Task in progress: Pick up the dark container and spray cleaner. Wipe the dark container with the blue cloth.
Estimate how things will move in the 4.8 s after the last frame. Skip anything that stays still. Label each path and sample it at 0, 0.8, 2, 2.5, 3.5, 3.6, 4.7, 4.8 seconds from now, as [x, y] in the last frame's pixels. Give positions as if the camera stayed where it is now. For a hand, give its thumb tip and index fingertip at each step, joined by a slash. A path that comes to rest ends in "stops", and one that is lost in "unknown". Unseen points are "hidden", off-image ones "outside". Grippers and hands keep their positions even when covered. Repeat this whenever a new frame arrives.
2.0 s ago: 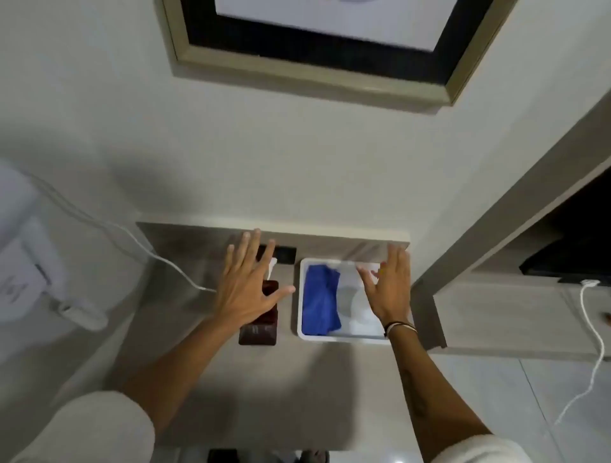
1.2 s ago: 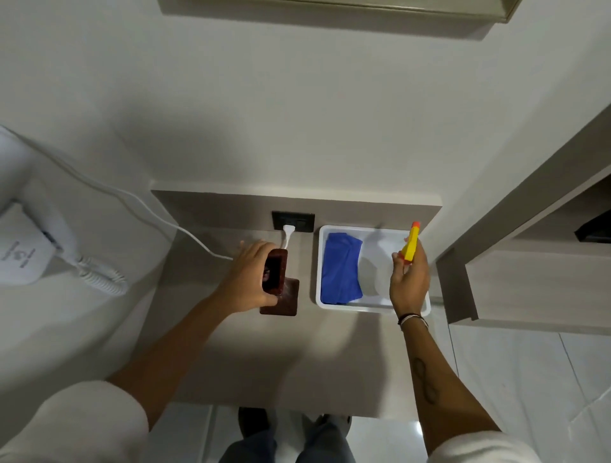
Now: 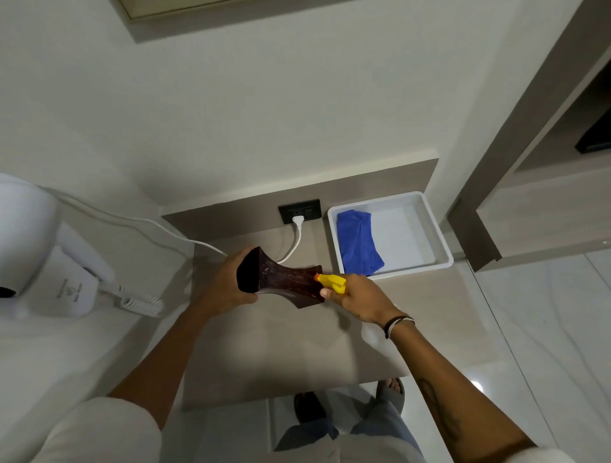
white spray bottle with yellow nozzle: [366, 316] [344, 313] [346, 318] [366, 313] [341, 314] [350, 318] [400, 233] [401, 233]
left hand: [255, 300]/[253, 251] [266, 265]/[248, 258] [265, 283]/[256, 270] [267, 276]/[257, 249] [276, 268]/[261, 260] [276, 268]/[260, 259] [297, 287]/[274, 248] [297, 288]/[274, 249]
right hand: [321, 288]/[323, 280] [300, 293]/[301, 280] [297, 300]/[299, 286] [322, 300]/[329, 287] [294, 304]/[302, 294] [303, 305]/[313, 296] [395, 224]/[399, 209] [395, 225]/[400, 208]

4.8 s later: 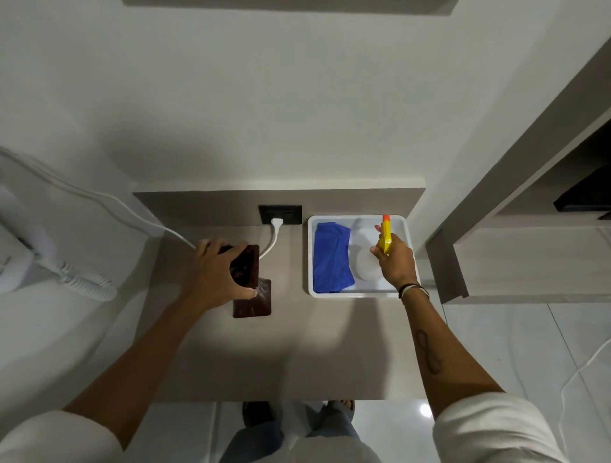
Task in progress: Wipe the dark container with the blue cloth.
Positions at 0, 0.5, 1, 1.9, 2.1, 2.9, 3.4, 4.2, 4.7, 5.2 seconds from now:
dark red hourglass-shaped vase: [249, 282] [252, 281] [251, 279] [233, 291] [233, 294] [234, 290] [234, 284] [231, 285] [239, 287] [234, 286]
blue cloth: [332, 257] [332, 257] [329, 251] [263, 315] [205, 297] [229, 287] [293, 325] [276, 310] [205, 289] [213, 290]
left hand: [258, 295]/[243, 250] [259, 303]/[247, 254] [262, 300]/[243, 249] [213, 307]/[215, 256] [216, 306]/[219, 266] [213, 310]/[219, 263] [215, 295]/[210, 252] [211, 321]/[211, 258] [210, 307]/[208, 270] [211, 303]/[214, 263]
right hand: [371, 247]/[379, 230] [321, 258]/[327, 234] [319, 260]/[326, 235] [271, 327]/[279, 290] [221, 319]/[217, 273] [238, 319]/[240, 274] [301, 330]/[302, 302] [280, 313]/[290, 284] [208, 305]/[212, 270] [223, 309]/[221, 271]

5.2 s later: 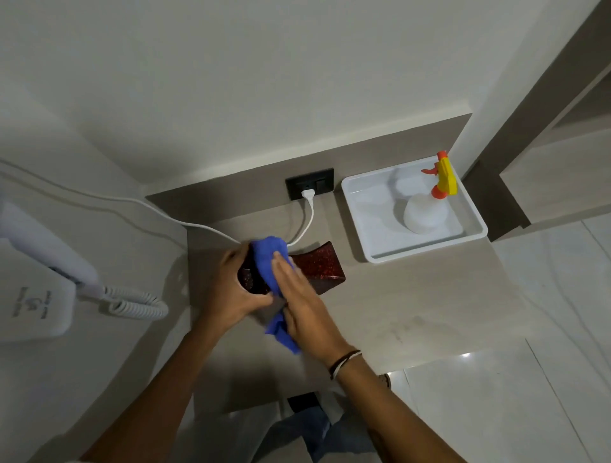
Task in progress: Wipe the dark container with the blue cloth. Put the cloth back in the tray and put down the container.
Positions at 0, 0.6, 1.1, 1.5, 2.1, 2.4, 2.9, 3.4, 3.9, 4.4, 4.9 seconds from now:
dark red hourglass-shaped vase: [296, 270] [291, 266] [295, 268] [291, 276] [283, 274] [284, 272] [295, 268] [299, 265] [299, 262] [308, 257] [317, 251]
blue cloth: [274, 280] [342, 274] [346, 289] [336, 288] [319, 258] [308, 260] [341, 280] [283, 277] [283, 279] [378, 270] [368, 212]
left hand: [277, 294]/[266, 250] [281, 289]/[259, 247] [287, 297]/[265, 244] [277, 304]/[263, 259] [269, 303]/[254, 265] [267, 306]/[251, 266] [289, 281]/[256, 234] [280, 294]/[276, 256] [283, 290]/[271, 246] [308, 280]/[286, 223] [330, 270]/[300, 217]
right hand: [290, 297]/[278, 256] [352, 296]/[351, 257] [354, 283]/[344, 258] [346, 291]/[346, 258] [327, 298]/[322, 252] [322, 299]/[310, 257] [351, 272]/[347, 243] [290, 304]/[285, 251] [290, 297]/[284, 246] [391, 272]/[382, 236] [368, 223]/[362, 196]

